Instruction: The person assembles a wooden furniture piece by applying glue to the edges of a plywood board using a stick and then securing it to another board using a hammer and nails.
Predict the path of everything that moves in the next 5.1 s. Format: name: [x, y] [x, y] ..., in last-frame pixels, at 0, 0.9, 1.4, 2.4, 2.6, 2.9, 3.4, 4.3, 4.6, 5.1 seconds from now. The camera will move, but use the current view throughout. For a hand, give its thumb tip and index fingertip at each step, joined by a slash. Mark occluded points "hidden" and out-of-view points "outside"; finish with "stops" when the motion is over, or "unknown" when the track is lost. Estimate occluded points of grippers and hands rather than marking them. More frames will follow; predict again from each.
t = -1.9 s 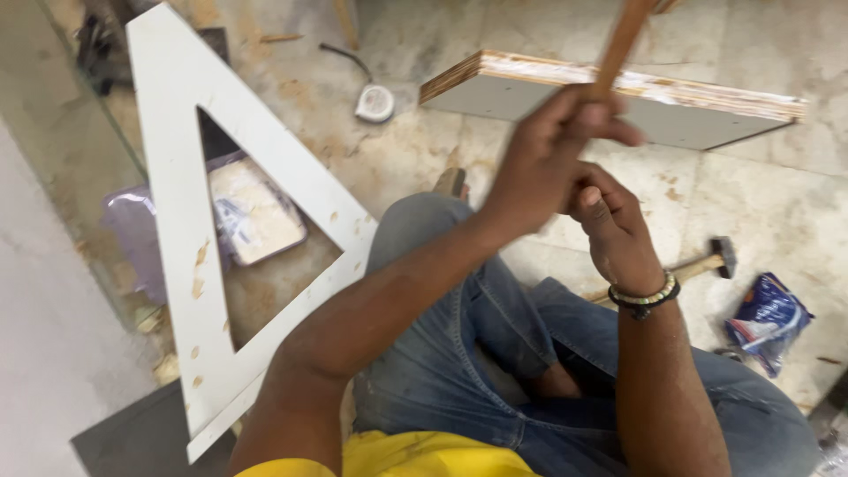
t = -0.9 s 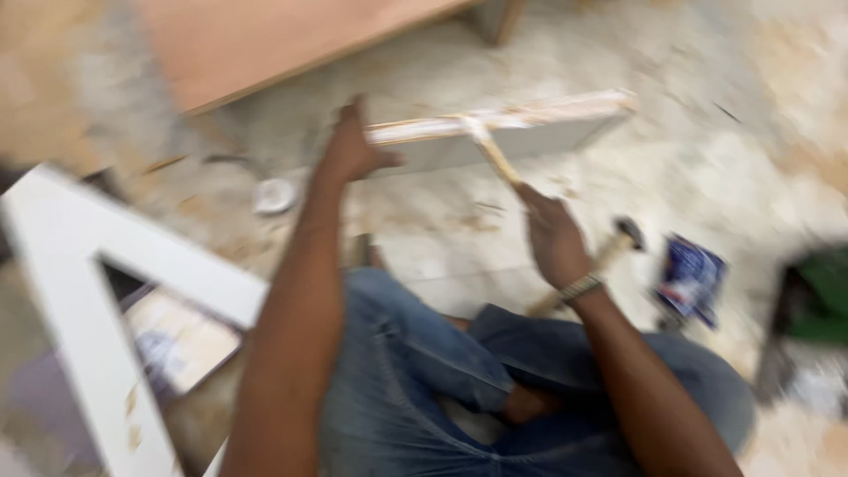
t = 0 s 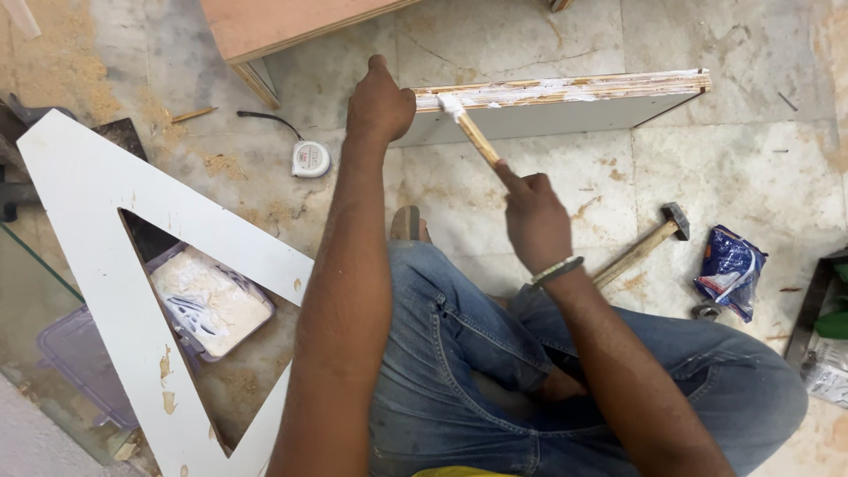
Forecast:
wooden glue stick: [484, 148] [658, 137] [690, 154] [609, 152] [578, 146] [537, 149] [478, 168] [637, 161] [663, 161] [699, 167]
left hand: [404, 93]/[373, 58] [430, 114]/[406, 58] [450, 123]/[441, 85] [449, 121]/[440, 90] [450, 120]/[440, 90] [429, 126]/[417, 78] [411, 133]/[386, 96] [410, 133]/[391, 102] stops
right hand: [508, 196]/[498, 159] [659, 190]/[664, 155] [690, 183]/[701, 150] [615, 192]/[613, 155] [584, 188]/[581, 151] [547, 193]/[540, 156] [498, 210]/[486, 174] [647, 196]/[641, 169] [669, 195]/[666, 165] [697, 199]/[706, 170]

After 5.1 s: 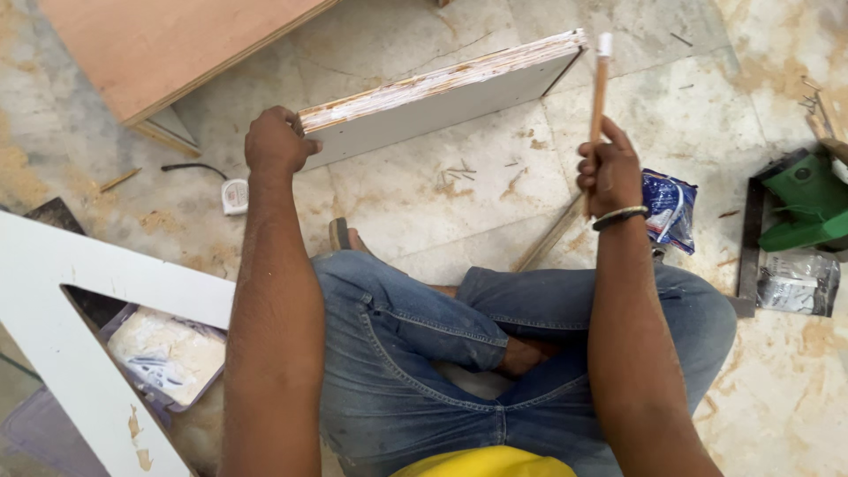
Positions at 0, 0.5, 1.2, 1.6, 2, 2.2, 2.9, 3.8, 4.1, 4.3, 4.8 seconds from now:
wooden glue stick: [596, 119] [444, 141] [440, 157] [409, 149] [375, 146] [385, 152] [358, 151] [358, 162] [339, 149] [348, 139] [369, 138]
grey laminated plywood board: [437, 98] [441, 98] [444, 97] [442, 96] [449, 95] [446, 97] [451, 93] stops
right hand: [602, 150]/[606, 121] [459, 171]/[452, 136] [454, 163]/[438, 155] [416, 153]/[404, 145] [395, 178]/[381, 152] [409, 190]/[395, 152] [378, 195]/[362, 159] [387, 208]/[375, 172] [367, 187]/[349, 154] [373, 177]/[354, 140] [396, 179]/[383, 142]

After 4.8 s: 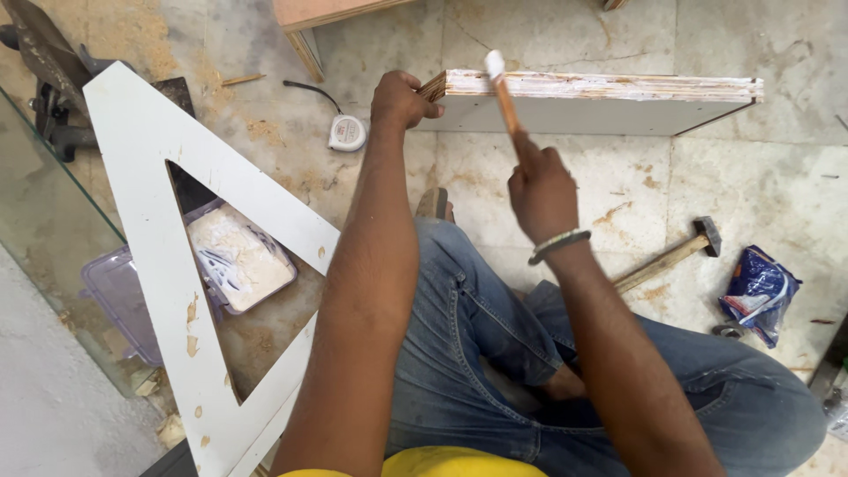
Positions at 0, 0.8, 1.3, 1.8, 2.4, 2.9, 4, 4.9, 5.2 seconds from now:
wooden glue stick: [511, 119] [481, 149] [498, 148] [477, 143] [554, 139] [564, 127] [583, 171] [309, 273] [298, 288]
grey laminated plywood board: [596, 101] [596, 102] [596, 100] [599, 101] [587, 104] [588, 101] [599, 102] [560, 151] [560, 151]
left hand: [442, 113]/[414, 86] [441, 117]/[415, 91] [442, 115]/[415, 88] [439, 115]/[413, 89] [439, 116]/[414, 87] [439, 116]/[416, 88] [476, 75]/[442, 71] [275, 255]/[290, 245] [267, 282]/[268, 275]
right hand: [521, 168]/[523, 128] [497, 200]/[492, 158] [510, 197]/[507, 160] [490, 193]/[490, 151] [559, 190]/[563, 150] [568, 181]/[572, 140] [591, 196]/[576, 177] [631, 275]/[608, 258] [677, 336]/[665, 307]

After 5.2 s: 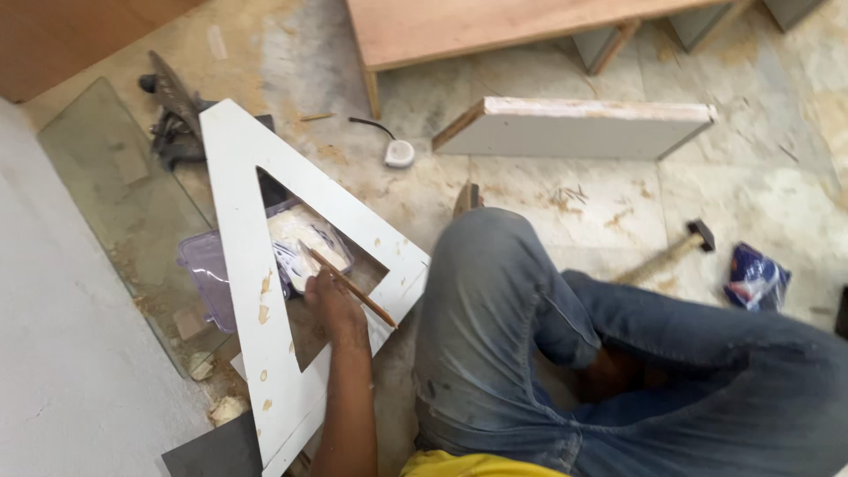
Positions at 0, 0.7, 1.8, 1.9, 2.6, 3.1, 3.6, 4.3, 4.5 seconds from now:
wooden glue stick: [347, 284] hidden [337, 252] stops
grey laminated plywood board: [580, 129] [580, 129] [580, 129] [580, 129] [602, 112] [594, 131] [587, 153] [598, 138] [597, 139]
left hand: [324, 273]/[321, 273] [375, 300]/[375, 297] [370, 290]/[372, 293] [371, 260]/[374, 265] [542, 145]/[542, 96] [581, 126]/[558, 81] [459, 61]/[463, 61] [476, 72]/[462, 87] [473, 85]/[453, 98]
right hand: [688, 276]/[674, 263] [674, 372]/[674, 350] [680, 337]/[686, 314] [679, 320]/[684, 297] [686, 173]/[709, 142] [678, 160]/[690, 146] [680, 178]/[693, 165] stops

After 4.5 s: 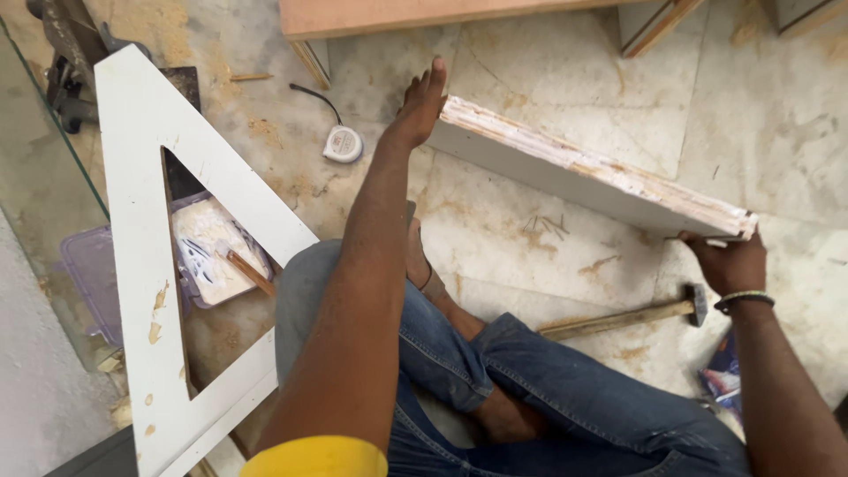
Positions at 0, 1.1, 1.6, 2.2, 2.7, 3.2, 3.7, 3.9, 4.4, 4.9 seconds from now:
grey laminated plywood board: [590, 172] [589, 172] [595, 175] [594, 170] [580, 168] [577, 186] [575, 178] [584, 176] [550, 217] [522, 257]
left hand: [438, 70]/[426, 69] [425, 82]/[419, 81] [444, 81]/[418, 87] [422, 77]/[408, 93] [448, 34]/[438, 43] outside [401, 31]/outside [434, 53]/outside [492, 211]/[514, 224] [472, 225]/[523, 225]
right hand: [682, 235]/[711, 223] [683, 235]/[710, 224] [679, 228]/[721, 222] [682, 229]/[724, 221] [681, 229]/[724, 213] [674, 234]/[701, 206] [667, 240]/[690, 231] [678, 242]/[706, 229] [642, 327]/[670, 312] [542, 391]/[596, 366]

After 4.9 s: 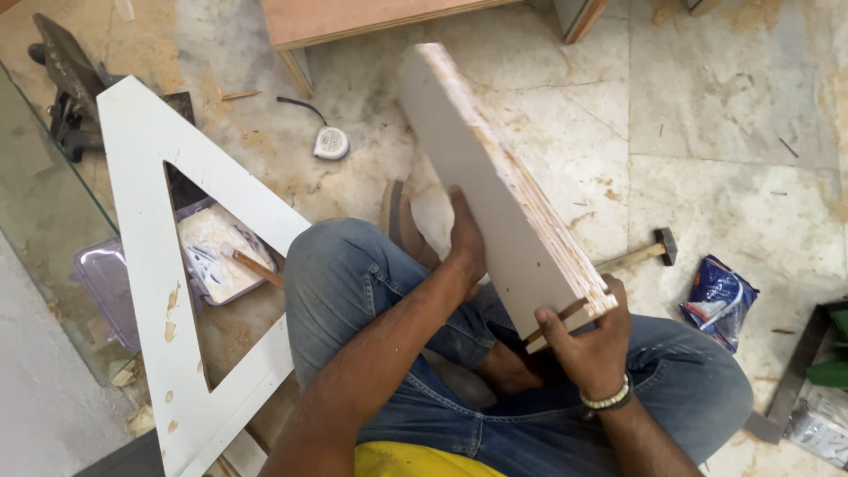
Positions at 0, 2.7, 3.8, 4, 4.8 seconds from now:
grey laminated plywood board: [501, 199] [464, 52] [486, 28] [484, 52] [483, 65]
plywood shelf unit: [398, 16] [334, 57] [378, 46] stops
left hand: [455, 188]/[500, 188] [372, 70]/[371, 60] [422, 121]/[423, 101] [419, 94]/[412, 85] [431, 81]/[424, 77]
right hand: [536, 309]/[578, 282] [445, 111]/[465, 68] [461, 64]/[474, 55] [462, 62]/[478, 48] [483, 97]/[504, 76]

